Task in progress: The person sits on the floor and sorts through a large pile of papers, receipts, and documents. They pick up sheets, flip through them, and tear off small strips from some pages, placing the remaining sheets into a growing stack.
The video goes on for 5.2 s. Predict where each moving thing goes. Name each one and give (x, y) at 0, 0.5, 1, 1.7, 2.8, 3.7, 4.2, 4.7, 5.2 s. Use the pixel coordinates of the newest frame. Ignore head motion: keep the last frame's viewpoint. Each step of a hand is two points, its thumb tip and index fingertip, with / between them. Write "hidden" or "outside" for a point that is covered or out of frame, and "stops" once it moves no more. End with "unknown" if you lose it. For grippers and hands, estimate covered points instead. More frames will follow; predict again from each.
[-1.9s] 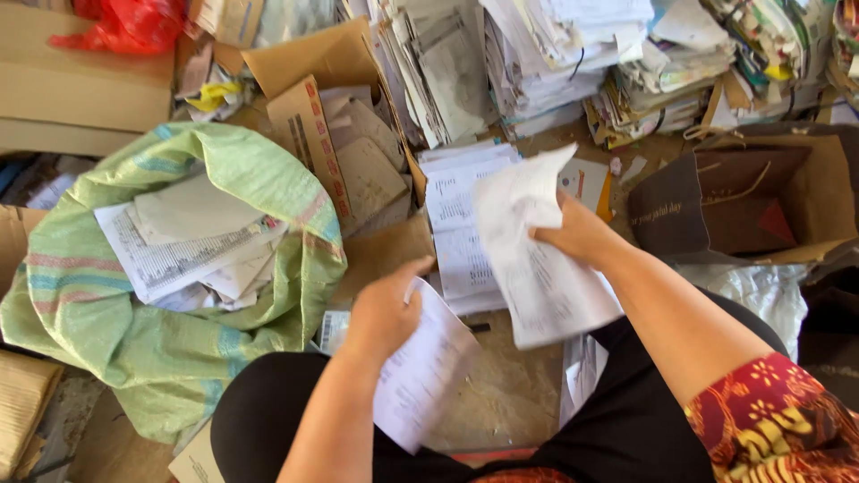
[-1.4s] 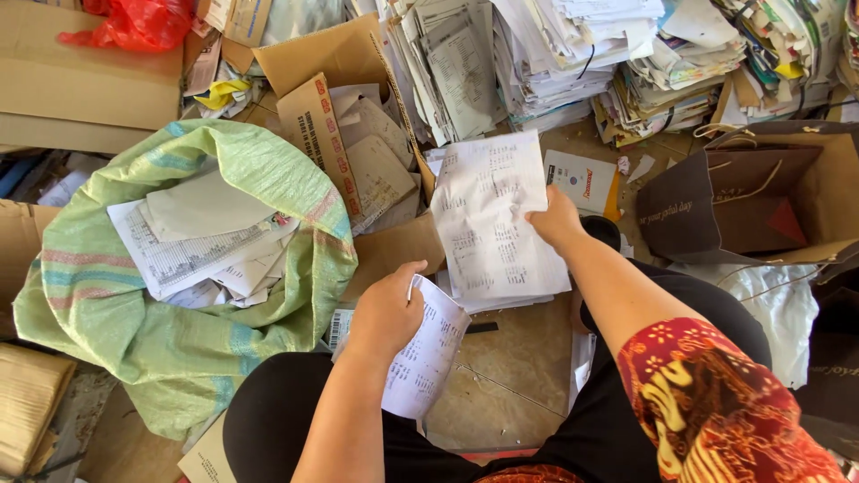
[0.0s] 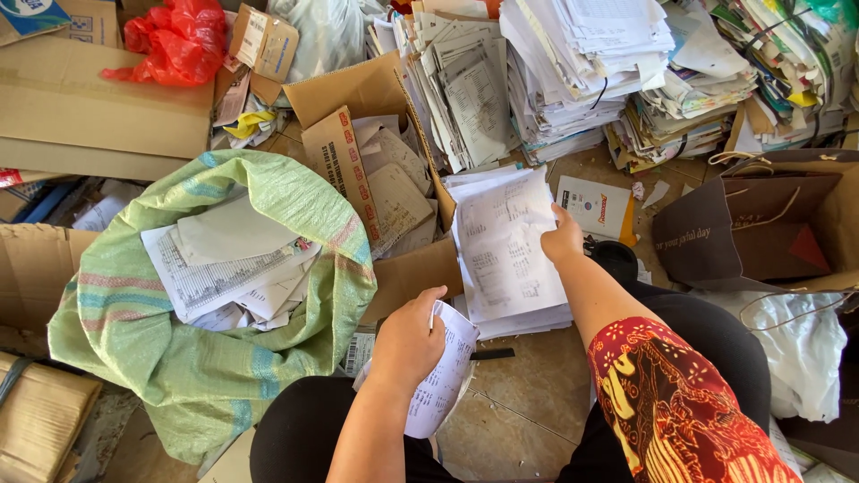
folded white papers with columns of writing: (436, 365) (455, 323) (497, 276) (530, 240) (548, 250) (553, 255) (553, 256) (552, 257) (520, 247)
left hand: (431, 321)/(442, 291) (412, 287)/(428, 266) (435, 285)/(402, 266) (513, 268)/(522, 252) (515, 259)/(526, 261) (522, 265)/(530, 272) (519, 266)/(529, 277) (528, 270)/(528, 266) (516, 269)/(510, 248)
right hand: (553, 236)/(554, 207) (504, 214)/(504, 227) (562, 273)/(559, 254) (536, 271)/(535, 259) (528, 275)/(538, 269) (537, 258)/(547, 266) (535, 258)/(542, 266) (539, 258)/(544, 266) (531, 274)/(532, 264)

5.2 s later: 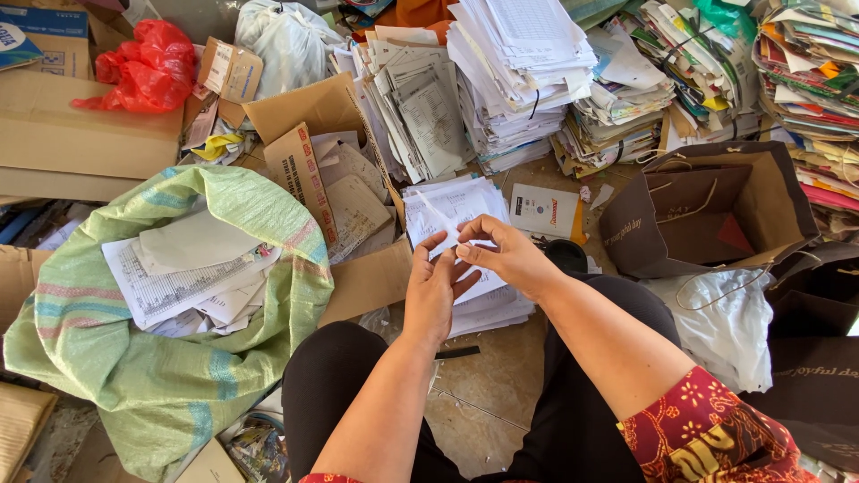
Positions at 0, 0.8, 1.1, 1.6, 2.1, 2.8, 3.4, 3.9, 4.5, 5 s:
folded white papers with columns of writing: (450, 231) (457, 225) (456, 238) (456, 248) stops
left hand: (448, 251)/(445, 235) (460, 255)/(455, 220) (458, 251)/(454, 223) (449, 246)/(450, 229) (453, 248)/(453, 230) (451, 247)/(455, 228) (452, 245)/(458, 228) (450, 247)/(457, 231) (447, 246)/(455, 234) (450, 246)/(459, 239)
right hand: (457, 252)/(461, 245) (460, 244)/(462, 217) (455, 253)/(456, 220) (456, 259)/(458, 222) (458, 259)/(459, 223) (458, 261)/(460, 225) (455, 264)/(458, 224) (456, 265)/(460, 225) (463, 253)/(462, 227) (474, 232)/(477, 188)

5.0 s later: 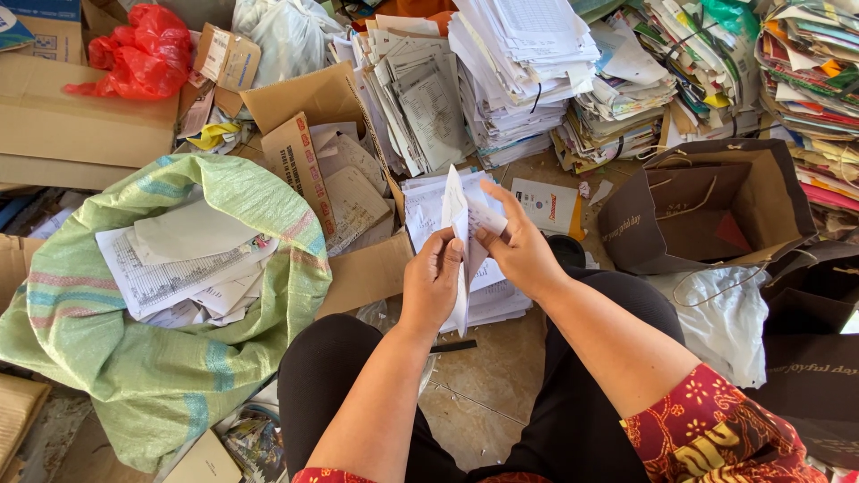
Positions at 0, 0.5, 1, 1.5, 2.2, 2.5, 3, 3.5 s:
folded white papers with columns of writing: (460, 247) (456, 249) (457, 251) (458, 251) (465, 225) (464, 258) (447, 286) (491, 271)
left hand: (455, 242)/(463, 235) (451, 238)/(457, 236) (452, 238)/(456, 237) (447, 237)/(455, 246) (393, 231)/(404, 230) (418, 237)/(425, 234) (371, 229)/(381, 224) (476, 248)/(463, 253)
right hand: (479, 228)/(483, 183) (469, 251)/(473, 199) (471, 256)/(475, 205) (475, 241)/(470, 209) (537, 191)/(550, 174) (484, 245)/(485, 220) (490, 269)/(476, 261) (476, 262)/(475, 247)

